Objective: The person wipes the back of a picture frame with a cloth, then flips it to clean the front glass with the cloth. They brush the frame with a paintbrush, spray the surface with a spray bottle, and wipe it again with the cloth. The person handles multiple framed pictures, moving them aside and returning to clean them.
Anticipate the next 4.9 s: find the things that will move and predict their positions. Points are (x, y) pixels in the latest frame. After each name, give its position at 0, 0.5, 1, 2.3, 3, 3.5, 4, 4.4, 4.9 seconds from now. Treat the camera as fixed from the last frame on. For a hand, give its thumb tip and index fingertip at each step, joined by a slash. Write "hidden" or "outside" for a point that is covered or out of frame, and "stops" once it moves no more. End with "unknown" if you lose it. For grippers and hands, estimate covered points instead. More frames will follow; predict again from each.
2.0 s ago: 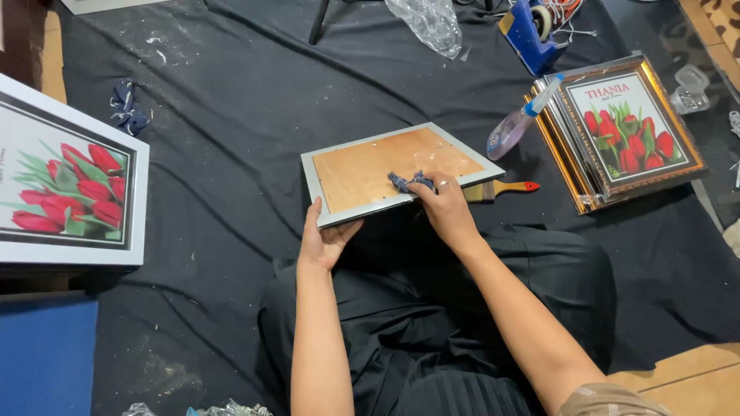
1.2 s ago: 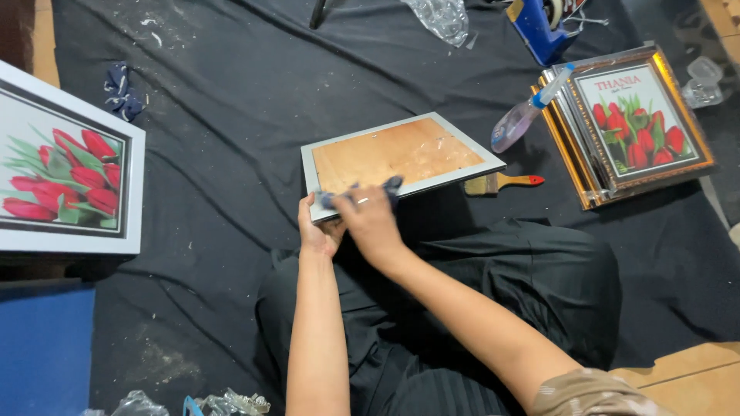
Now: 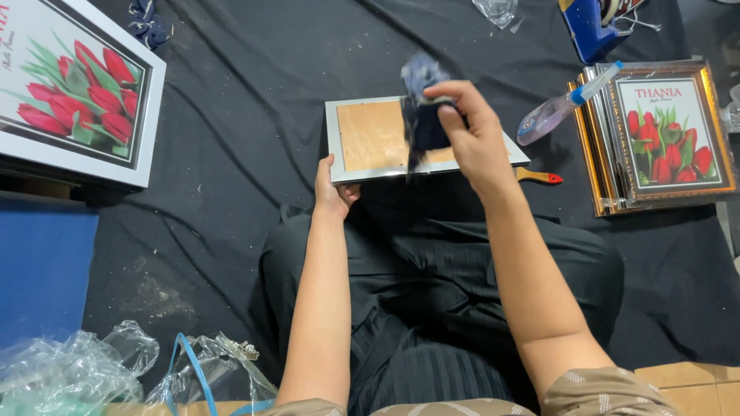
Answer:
black picture frame with wooden back: (410, 138) (415, 132) (417, 129) (416, 130) (413, 132) (392, 133) (388, 134) (433, 146) (419, 152)
dark blue cloth: (424, 110) (394, 152) (359, 149) (396, 146) (507, 137) (480, 167) (499, 183) (447, 171) (495, 151)
left hand: (333, 152)/(352, 161) (335, 150)/(352, 159) (334, 156)/(346, 164) (332, 149)/(341, 158) (331, 147)/(341, 159) (359, 157)/(363, 162) (414, 172)/(402, 161) (402, 179)/(401, 171) (388, 193)/(386, 182)
right hand: (444, 112)/(427, 91) (399, 176)/(386, 142) (345, 189)/(335, 163) (391, 175)/(382, 156) (510, 169)/(505, 148) (473, 191)/(469, 174) (532, 159)/(519, 152) (462, 189)/(458, 182) (493, 170)/(492, 171)

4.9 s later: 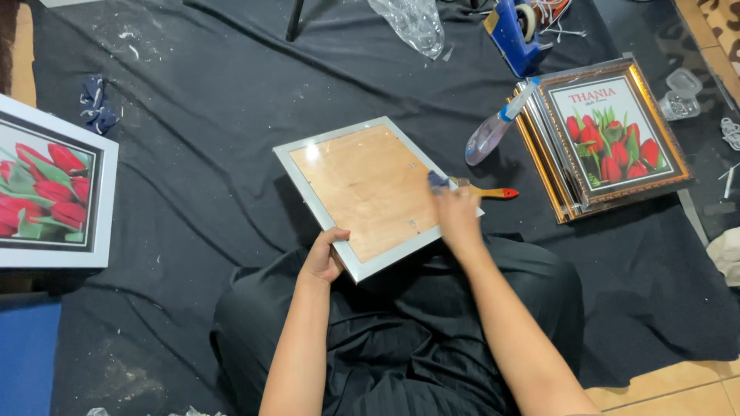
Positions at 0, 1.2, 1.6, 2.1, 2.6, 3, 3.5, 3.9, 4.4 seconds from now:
black picture frame with wooden back: (372, 191) (381, 196) (371, 170) (355, 174) (358, 174) (356, 175) (385, 190) (366, 156) (379, 173)
dark blue cloth: (439, 181) hidden hidden (451, 145) (328, 215) (466, 157) hidden hidden hidden
left hand: (347, 236)/(346, 224) (308, 214)/(339, 203) (342, 219)/(351, 211) (311, 215)/(327, 218) (310, 217)/(324, 217) (313, 210)/(320, 212) (311, 228)/(320, 218) (267, 209)/(313, 194) (364, 226)/(360, 215)
right hand: (441, 200)/(441, 201) (445, 193)/(428, 203) (407, 187)/(405, 185) (454, 153)/(464, 137) (346, 236)/(333, 231) (457, 135)/(471, 138) (477, 144)/(435, 158) (452, 166)/(431, 166) (421, 199)/(416, 193)

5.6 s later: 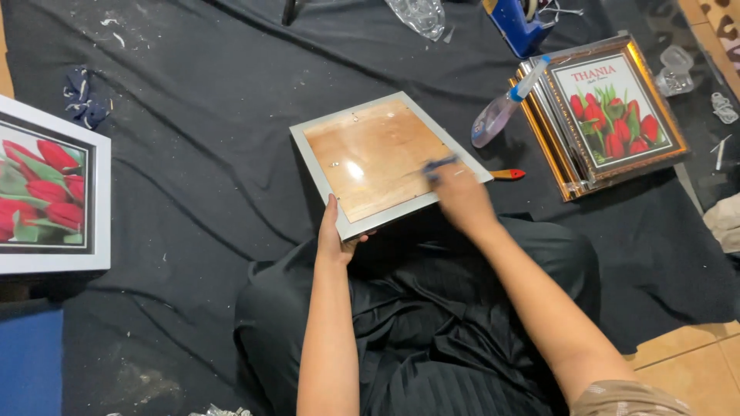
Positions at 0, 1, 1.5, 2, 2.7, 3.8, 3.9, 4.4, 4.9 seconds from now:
black picture frame with wooden back: (382, 159) (373, 101) (374, 148) (359, 151) (347, 160) (341, 150) (339, 148) (351, 153) (355, 153)
dark blue cloth: (437, 169) (487, 168) (467, 175) (456, 179) (333, 156) (370, 135) (377, 140) (317, 120) (364, 168)
left hand: (330, 190)/(357, 198) (338, 171)/(332, 165) (285, 176)/(281, 184) (305, 190)/(297, 182) (303, 188)/(291, 190) (295, 176)/(292, 183) (296, 177)/(294, 182) (300, 185)/(296, 195) (304, 181)/(300, 189)
right hand: (442, 183)/(435, 172) (424, 167)/(431, 150) (456, 132)/(452, 136) (448, 177)/(463, 169) (335, 179)/(327, 163) (386, 110)/(390, 105) (383, 132)/(389, 118) (323, 141)/(320, 124) (370, 191)/(361, 178)

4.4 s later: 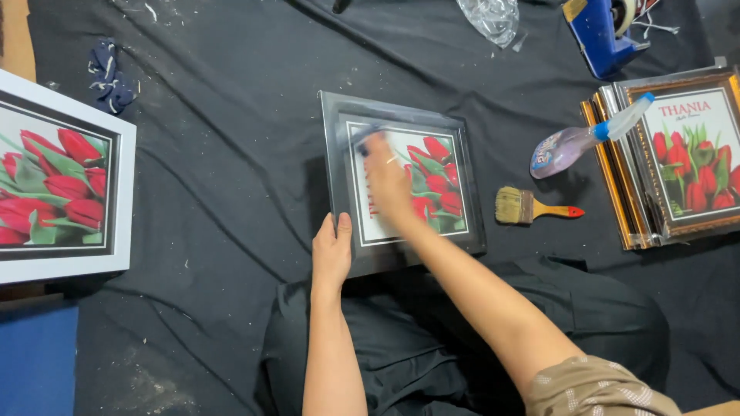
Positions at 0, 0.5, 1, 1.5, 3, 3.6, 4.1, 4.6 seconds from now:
black picture frame with wooden back: (405, 185) (406, 182) (391, 194) (413, 220) (730, 144) (699, 148) (692, 151) (692, 151)
dark blue cloth: (368, 139) (412, 195) (481, 199) hidden (477, 209) (477, 209) (477, 209) (477, 196)
left hand: (344, 214)/(334, 218) (348, 209)/(338, 210) (348, 229)/(331, 219) (315, 263)/(326, 257) (480, 264)/(448, 211) stops
right hand: (369, 160)/(367, 139) (413, 218)/(405, 203) (473, 206)/(486, 194) (502, 244)/(484, 246) (734, 207)/(717, 201) (704, 211)/(706, 226) (694, 192)/(694, 179) (464, 215)/(466, 207)

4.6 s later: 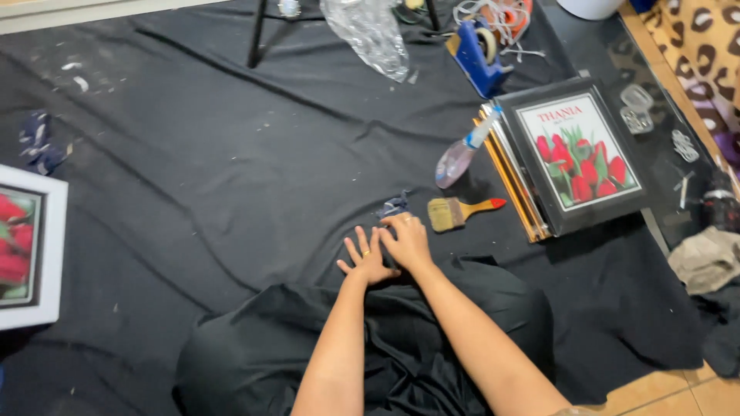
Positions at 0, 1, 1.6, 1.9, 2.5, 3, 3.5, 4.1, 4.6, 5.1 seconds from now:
dark blue cloth: (393, 211) (301, 211) (296, 212) (298, 211) (356, 257) (358, 273) (358, 273) (395, 251) (423, 234) (417, 157)
white picture frame: (17, 246) (17, 246) outside (15, 208) (232, 169) (337, 190) (339, 194) (334, 186) stops
left hand: (401, 275)/(374, 230) (24, 255)/(3, 256) outside outside (139, 238)/(159, 234) (270, 234)/(290, 237) (277, 233)/(297, 246) (264, 220)/(291, 226) (270, 223)/(293, 237) (310, 243)/(299, 257)
right hand: (381, 230)/(383, 223) (310, 237)/(304, 215) (305, 247)/(300, 221) (317, 239)/(303, 221) (374, 234)/(376, 234) (427, 208)/(413, 208) (428, 205)/(428, 203) (356, 268)/(359, 267) (432, 212)/(425, 216) (472, 192)/(513, 203)

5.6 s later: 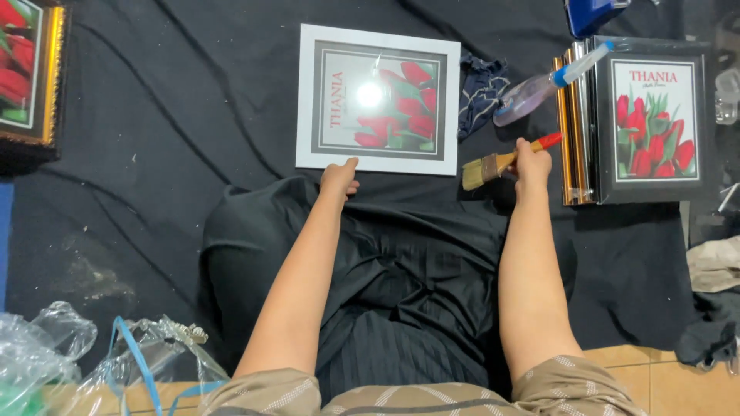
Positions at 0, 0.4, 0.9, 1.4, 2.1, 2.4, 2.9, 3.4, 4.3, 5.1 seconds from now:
paintbrush with red-tipped handle: (506, 162) (489, 177) (477, 174) (462, 164) (400, 145) (459, 137) (380, 127) (464, 113) (361, 103) (325, 62)
left hand: (356, 159)/(338, 170) (271, 153)/(270, 144) outside (173, 324)/(171, 300) (303, 104)/(305, 99) (302, 133)/(298, 132) (265, 129)/(278, 132) (273, 124)/(288, 129) (270, 112)/(290, 126) (303, 126)/(284, 117)
right hand: (519, 139)/(524, 148) (498, 168)/(493, 167) (493, 156)/(491, 148) (472, 147)/(472, 146) (399, 143)/(398, 142) (458, 132)/(460, 132) (376, 126)/(377, 127) (462, 110)/(464, 107) (362, 103)/(358, 102) (325, 54)/(332, 52)

